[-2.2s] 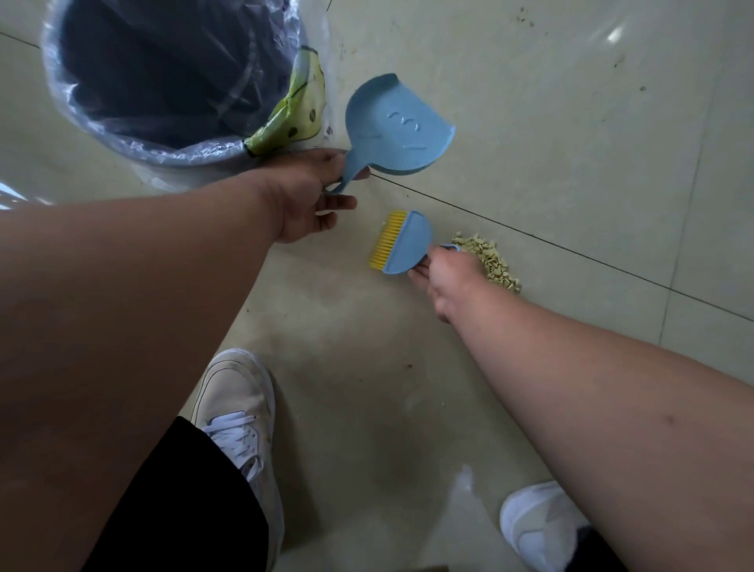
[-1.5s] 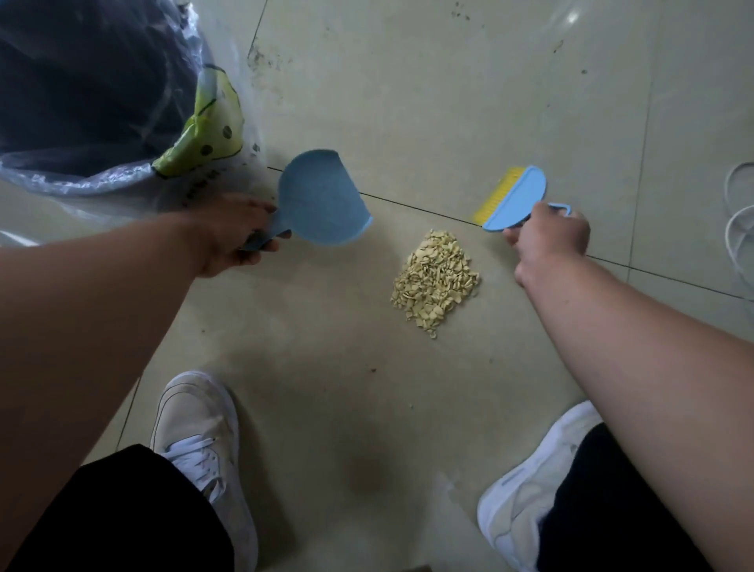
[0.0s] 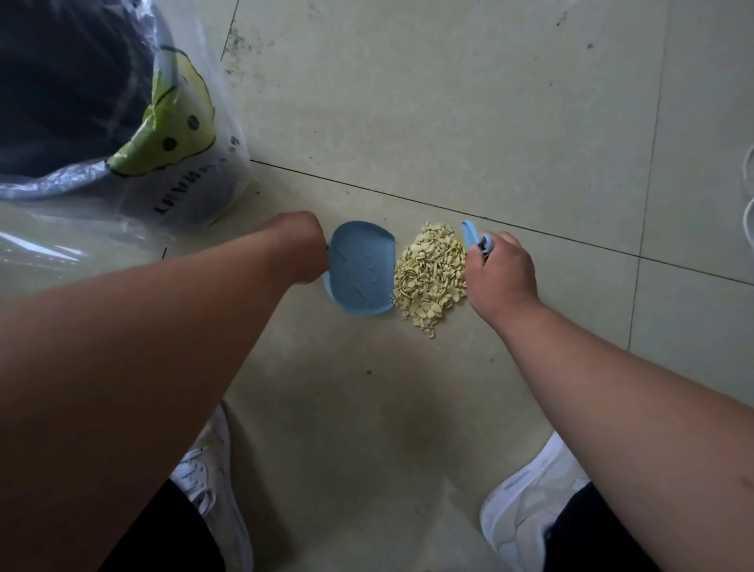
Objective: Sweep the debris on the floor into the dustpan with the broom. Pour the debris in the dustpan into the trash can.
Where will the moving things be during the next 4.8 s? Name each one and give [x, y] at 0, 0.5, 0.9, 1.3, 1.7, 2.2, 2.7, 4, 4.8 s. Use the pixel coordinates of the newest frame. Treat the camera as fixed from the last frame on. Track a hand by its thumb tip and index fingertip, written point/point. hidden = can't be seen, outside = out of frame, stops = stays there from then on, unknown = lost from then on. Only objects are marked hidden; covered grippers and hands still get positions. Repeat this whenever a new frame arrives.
small blue dustpan: [360, 268] [363, 268] [362, 268] [362, 266] [362, 266] [370, 269] [368, 262] [394, 107] outside
blue hand broom with yellow bristles: [474, 237] [437, 225] [408, 244] [468, 217] [490, 258] [435, 259] [416, 251] [574, 66] outside
pile of pale yellow debris flakes: [430, 276] [426, 277] [415, 285] [425, 284] [425, 284] [409, 278] [392, 263] [423, 125] [161, 1]
left hand: [316, 254]/[303, 262] [319, 256]/[312, 261] [320, 255]/[311, 261] [324, 256]/[313, 260] [323, 255]/[312, 263] [333, 258]/[325, 266] [332, 257]/[334, 249] [310, 98]/[290, 139] outside
right hand: [480, 246]/[479, 261] [450, 233]/[443, 232] [424, 253]/[415, 238] [482, 231]/[477, 216] [489, 273]/[493, 268] [429, 273]/[436, 265] [417, 264]/[420, 260] outside/[653, 84] unknown

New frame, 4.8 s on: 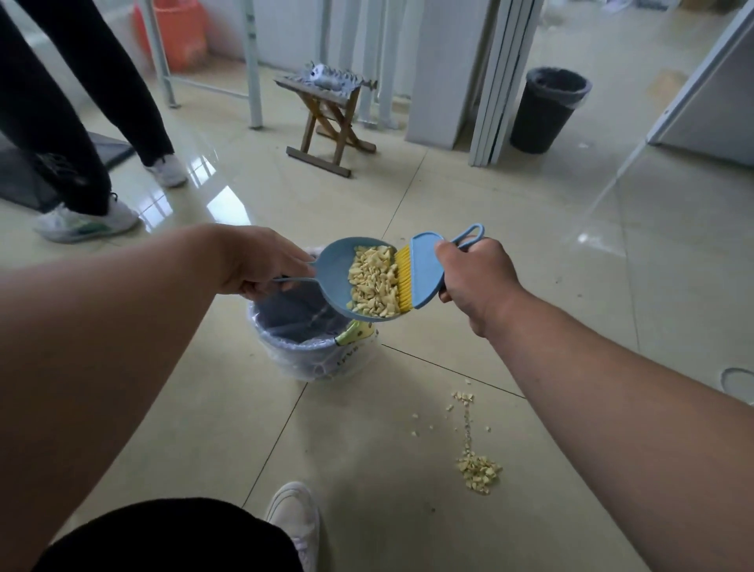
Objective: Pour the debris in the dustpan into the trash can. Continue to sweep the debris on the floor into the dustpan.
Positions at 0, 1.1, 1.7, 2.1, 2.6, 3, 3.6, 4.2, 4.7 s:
small blue dustpan: [353, 278] [311, 292] [418, 301] [412, 372] [368, 404] [348, 413] [358, 412] [388, 404] [407, 381]
blue hand broom with yellow bristles: [423, 270] [362, 287] [484, 302] [476, 366] [426, 405] [397, 422] [413, 421] [475, 410] [502, 359]
pile of pale yellow debris flakes: [373, 281] [475, 466] stops
left hand: [318, 273]/[306, 281] [271, 286]/[261, 298] [369, 306]/[393, 306] [370, 380]/[384, 375] [336, 407]/[343, 407] [308, 413]/[321, 416] [323, 410]/[335, 409] [351, 401]/[365, 397] [388, 379]/[391, 381]
right hand: [441, 242]/[439, 264] [376, 275]/[372, 282] [505, 298]/[501, 302] [490, 362]/[487, 365] [436, 398]/[436, 405] [410, 411]/[411, 420] [426, 413]/[424, 420] [487, 405]/[486, 410] [510, 370]/[506, 369]

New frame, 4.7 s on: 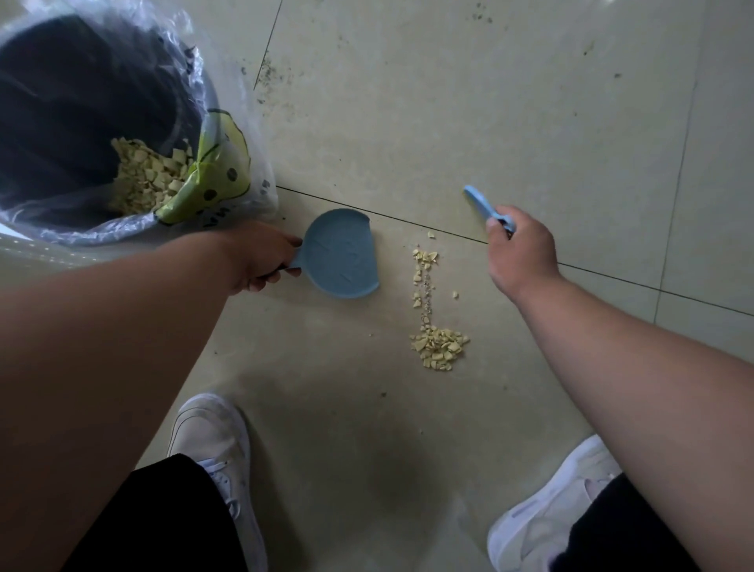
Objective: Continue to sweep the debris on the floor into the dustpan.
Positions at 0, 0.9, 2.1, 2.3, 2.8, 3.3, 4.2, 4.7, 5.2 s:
small blue dustpan: [338, 254] [332, 301] [340, 301] [329, 287] [329, 312] [340, 321] [359, 331] [352, 327] [329, 332]
blue hand broom with yellow bristles: [483, 205] [430, 308] [444, 304] [487, 245] [435, 298] [432, 331] [447, 329] [379, 320] [445, 272]
pile of pale yellow debris flakes: [438, 344] [432, 347] [436, 346] [438, 347] [435, 346] [432, 354] [421, 343] [387, 339] [355, 335]
left hand: [308, 255]/[315, 255] [290, 300]/[302, 299] [292, 299]/[309, 300] [288, 285]/[303, 283] [285, 302]/[297, 305] [293, 307]/[310, 307] [314, 325]/[317, 329] [319, 329]/[323, 322] [269, 308]/[264, 324]
right hand: [494, 222]/[488, 219] [454, 330]/[434, 314] [468, 314]/[450, 301] [504, 262]/[495, 248] [455, 320]/[441, 301] [461, 353]/[442, 334] [442, 347]/[445, 338] [376, 351]/[383, 319] [455, 295]/[449, 291]

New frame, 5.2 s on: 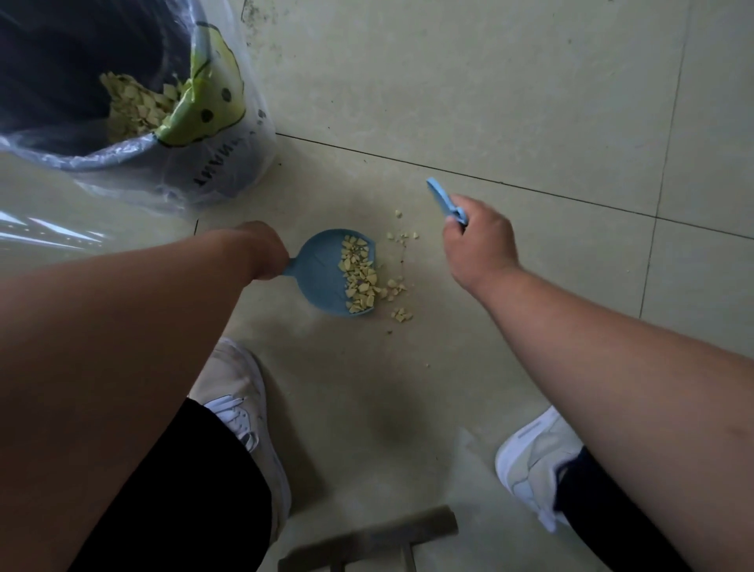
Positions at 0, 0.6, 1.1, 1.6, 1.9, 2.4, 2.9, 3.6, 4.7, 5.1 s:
small blue dustpan: [333, 272] [317, 269] [310, 274] [308, 276] [314, 278] [321, 282] [312, 286] [309, 296] [289, 289] [289, 292]
blue hand broom with yellow bristles: [444, 199] [399, 258] [442, 215] [391, 264] [433, 255] [388, 274] [325, 269] [383, 291] [363, 272] [333, 278]
pile of pale yellow debris flakes: [358, 275] [343, 270] [334, 275] [332, 278] [338, 278] [343, 283] [317, 283] [312, 300] [294, 294] [294, 298]
left hand: [272, 251]/[268, 267] [245, 269]/[239, 280] [254, 267]/[236, 277] [271, 273]/[233, 280] [271, 270]/[243, 280] [272, 275]/[249, 282] [268, 284]/[257, 287] [250, 295]/[236, 295] [238, 284]/[219, 288] [234, 281]/[217, 287]
right hand: [455, 221]/[449, 220] [422, 283]/[398, 260] [457, 235]/[445, 210] [415, 296]/[389, 267] [445, 277]/[435, 248] [380, 295]/[389, 269] [327, 287]/[331, 258] [374, 318]/[386, 291] [357, 289]/[360, 271] [341, 279]/[332, 268]

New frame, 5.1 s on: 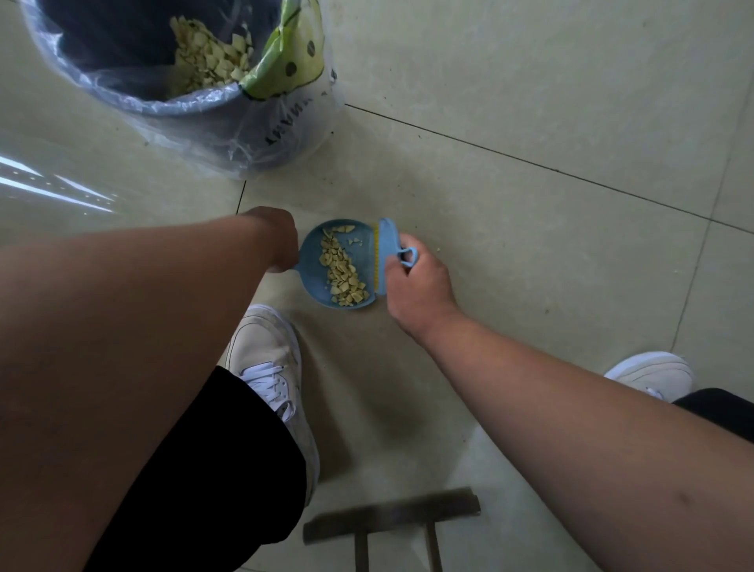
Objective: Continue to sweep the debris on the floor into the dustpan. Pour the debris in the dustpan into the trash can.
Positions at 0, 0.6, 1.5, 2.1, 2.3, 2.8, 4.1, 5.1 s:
small blue dustpan: [338, 264] [329, 261] [328, 258] [334, 259] [341, 259] [372, 261] [487, 66] outside
blue hand broom with yellow bristles: [386, 254] [438, 246] [395, 236] [412, 244] [368, 250] [607, 254] [625, 41] outside
pile of pale yellow debris flakes: [342, 271] [333, 267] [332, 264] [338, 264] [345, 265] [371, 265] [475, 97] outside
left hand: [283, 248]/[269, 253] [277, 259]/[264, 271] [274, 252]/[265, 259] [277, 256]/[260, 269] [284, 259]/[272, 273] [317, 253]/[311, 264] [408, 88]/[399, 112] outside
right hand: [395, 255]/[385, 243] [443, 256]/[437, 251] [398, 243]/[398, 224] [411, 262]/[411, 241] [374, 265]/[367, 249] [604, 275]/[605, 262] [694, 19]/[667, 29] outside

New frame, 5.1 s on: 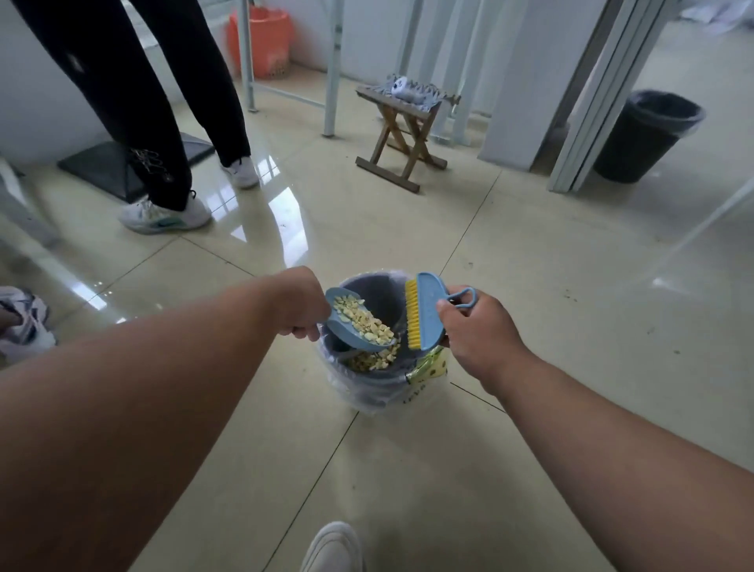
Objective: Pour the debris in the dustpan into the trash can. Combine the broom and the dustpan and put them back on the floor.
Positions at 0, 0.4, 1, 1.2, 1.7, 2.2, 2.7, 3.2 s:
small blue dustpan: [353, 323] [347, 343] [371, 336] [371, 331] [509, 258] outside outside outside
blue hand broom with yellow bristles: [426, 311] [408, 317] [391, 329] [392, 322] [554, 246] outside outside outside
pile of pale yellow debris flakes: [366, 323] [372, 352] stops
left hand: [311, 317]/[306, 327] [319, 340]/[314, 338] [349, 319]/[346, 325] [348, 330]/[342, 328] [472, 268]/[476, 284] outside outside outside
right hand: [440, 298]/[434, 305] [422, 305]/[417, 311] [407, 315]/[400, 316] [407, 310]/[401, 313] [589, 238]/[576, 233] outside outside outside

